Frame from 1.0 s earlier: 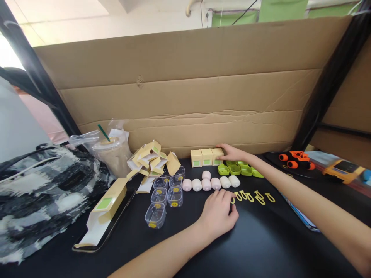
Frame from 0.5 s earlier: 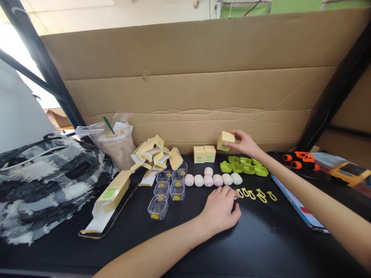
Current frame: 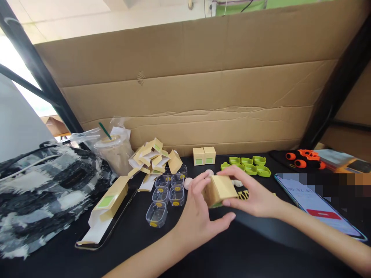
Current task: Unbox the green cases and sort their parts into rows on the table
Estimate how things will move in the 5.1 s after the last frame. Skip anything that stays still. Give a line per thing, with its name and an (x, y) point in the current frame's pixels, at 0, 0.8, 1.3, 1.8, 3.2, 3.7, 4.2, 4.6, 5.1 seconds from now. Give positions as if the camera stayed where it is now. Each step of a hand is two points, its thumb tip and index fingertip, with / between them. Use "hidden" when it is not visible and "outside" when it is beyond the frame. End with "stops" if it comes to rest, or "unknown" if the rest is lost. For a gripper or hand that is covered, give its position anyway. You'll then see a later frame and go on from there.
tan carton with green label: (220, 190) (218, 210) (214, 208) (219, 211) (206, 194) (203, 194) (209, 194) stops
green case lid: hidden hidden hidden (213, 202) (239, 177) (226, 200) (229, 195) stops
clear plastic case base: hidden hidden hidden hidden (230, 181) (228, 211) hidden hidden hidden
yellow clip hook: hidden hidden hidden (214, 206) (250, 174) hidden hidden hidden hidden
left hand: (228, 213)/(213, 182) (213, 219)/(218, 194) (205, 215)/(214, 194) (212, 216)/(215, 204) (213, 200)/(197, 182) (200, 186)/(199, 181) (206, 188)/(202, 187) (207, 192)/(207, 182) (208, 193)/(207, 185)
right hand: (225, 201)/(220, 178) (226, 217)/(221, 196) (236, 229)/(229, 224) (225, 214)/(224, 208) (248, 177)/(246, 174) (230, 196)/(226, 198) (232, 211)/(222, 210) (234, 210)/(223, 207) (237, 211)/(224, 209)

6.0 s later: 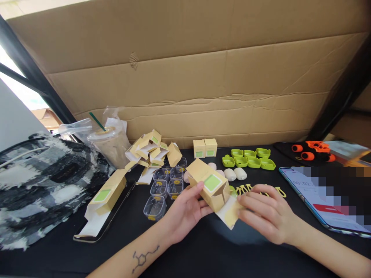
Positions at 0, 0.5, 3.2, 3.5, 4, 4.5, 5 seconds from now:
tan carton with green label: (211, 187) (211, 188) (132, 198) stops
green case lid: (232, 191) (232, 191) (230, 197) (227, 203) (226, 202) (239, 181) (233, 222)
clear plastic case base: hidden hidden (227, 206) (225, 213) (224, 212) (221, 199) (221, 192)
yellow clip hook: hidden hidden hidden hidden hidden (250, 172) (242, 212)
left hand: (205, 183)/(213, 177) (205, 182)/(201, 178) (137, 241)/(141, 222) (230, 229)/(216, 186) (233, 221)/(224, 195) (225, 213)/(217, 183) (217, 192)/(244, 223)
right hand: (245, 210)/(235, 215) (237, 251)/(235, 240) (231, 208)/(220, 191) (226, 209)/(221, 196) (227, 197)/(221, 198) (245, 176)/(241, 174) (245, 208)/(236, 211)

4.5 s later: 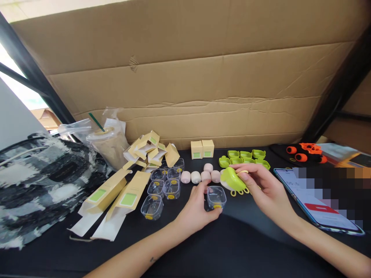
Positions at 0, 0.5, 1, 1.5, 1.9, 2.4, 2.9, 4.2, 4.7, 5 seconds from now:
green case lid: (232, 180) (225, 218) (216, 203) (218, 212) (219, 217) (217, 219) (232, 209) (247, 176) (246, 179) (248, 181)
clear plastic case base: (216, 198) (215, 191) (215, 191) (215, 191) (215, 191) (215, 191) (215, 191) (215, 191) (218, 201) (188, 221)
white earbud case: hidden hidden hidden (211, 221) (212, 227) (208, 224) (216, 216) (199, 168) stops
yellow clip hook: (243, 172) (235, 210) (218, 189) hidden hidden hidden hidden (267, 192) (265, 193) (267, 195)
left hand: (220, 213)/(213, 183) (212, 191)/(237, 221) (220, 207)/(210, 196) (229, 230)/(214, 193) (231, 232)/(223, 193) (229, 238)/(216, 184) (228, 238)/(217, 199) (204, 162)/(204, 159) (221, 217)/(226, 210) (187, 232)/(198, 220)
right hand: (239, 175)/(235, 174) (238, 206)/(229, 208) (228, 214)/(217, 196) (235, 223)/(219, 214) (236, 227)/(221, 220) (232, 231)/(220, 222) (236, 221)/(226, 196) (241, 186)/(243, 163) (241, 189)/(243, 165) (242, 193)/(244, 167)

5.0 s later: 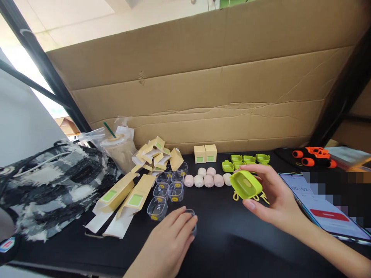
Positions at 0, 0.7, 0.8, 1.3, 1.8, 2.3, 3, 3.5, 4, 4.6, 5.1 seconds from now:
green case lid: (246, 185) (240, 185) (235, 189) (218, 197) (216, 203) (219, 209) (230, 212) (267, 175) (265, 168) (224, 157) (222, 158)
clear plastic case base: (190, 222) (175, 209) stops
yellow clip hook: (264, 198) (255, 196) (253, 195) (226, 193) (222, 201) hidden hidden (234, 206) (233, 199) (238, 197) (238, 197)
left hand: (190, 232)/(200, 221) (174, 226)/(183, 206) (183, 230)/(189, 211) (223, 196)/(227, 198) (226, 205)/(222, 204) (230, 213)/(224, 213) (230, 213)/(226, 213) (230, 208)/(227, 204) (235, 206)/(234, 198) (238, 203)/(238, 201) (240, 206)/(238, 199)
right hand: (241, 196)/(242, 171) (236, 198)/(236, 173) (232, 203)/(233, 175) (231, 200)/(222, 189) (222, 200)/(224, 204) (222, 205)/(227, 209) (237, 217)/(224, 209) (262, 181)/(261, 166) (261, 171)/(256, 156) (222, 155)/(220, 151) (223, 153)/(221, 151)

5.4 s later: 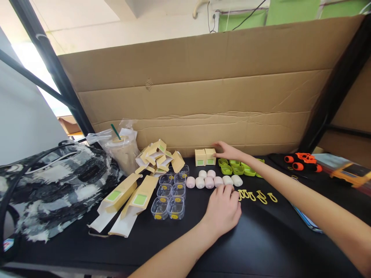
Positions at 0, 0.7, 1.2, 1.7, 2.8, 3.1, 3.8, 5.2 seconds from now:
tan carton with green label: (210, 157) (226, 184) (227, 203) (227, 203) (226, 200) (225, 201) (198, 163) (213, 181)
green-lidded clear case with clip: hidden hidden hidden hidden (222, 193) (226, 197) (234, 182) (228, 192)
left hand: (239, 204)/(239, 199) (224, 207)/(218, 182) (216, 214)/(227, 191) (217, 212)/(228, 196) (216, 208)/(218, 209) (217, 210)/(221, 214) (199, 175)/(180, 159) (210, 182)/(201, 175)
right hand: (213, 151)/(211, 147) (232, 194)/(221, 171) (237, 211)/(226, 193) (236, 206)/(229, 198) (233, 206)/(236, 202) (236, 203)/(230, 203) (246, 183)/(243, 181) (241, 224)/(235, 232)

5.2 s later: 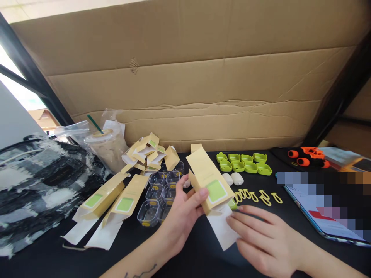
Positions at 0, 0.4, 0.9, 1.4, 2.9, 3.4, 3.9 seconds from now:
tan carton with green label: (210, 188) (217, 194) (219, 203) (218, 210) (136, 141) (134, 146) hidden
green-lidded clear case with clip: (233, 204) (233, 204) (233, 204) (233, 204) (233, 204) (233, 204) (224, 208)
left hand: (206, 187)/(196, 176) (214, 193)/(218, 187) (217, 199)/(216, 186) (224, 211)/(212, 188) (140, 146)/(135, 136) (138, 154)/(130, 140) (149, 151)/(135, 127)
right hand: (245, 242)/(236, 248) (239, 234)/(222, 230) (246, 248)/(228, 244) (241, 259)/(223, 256) unknown

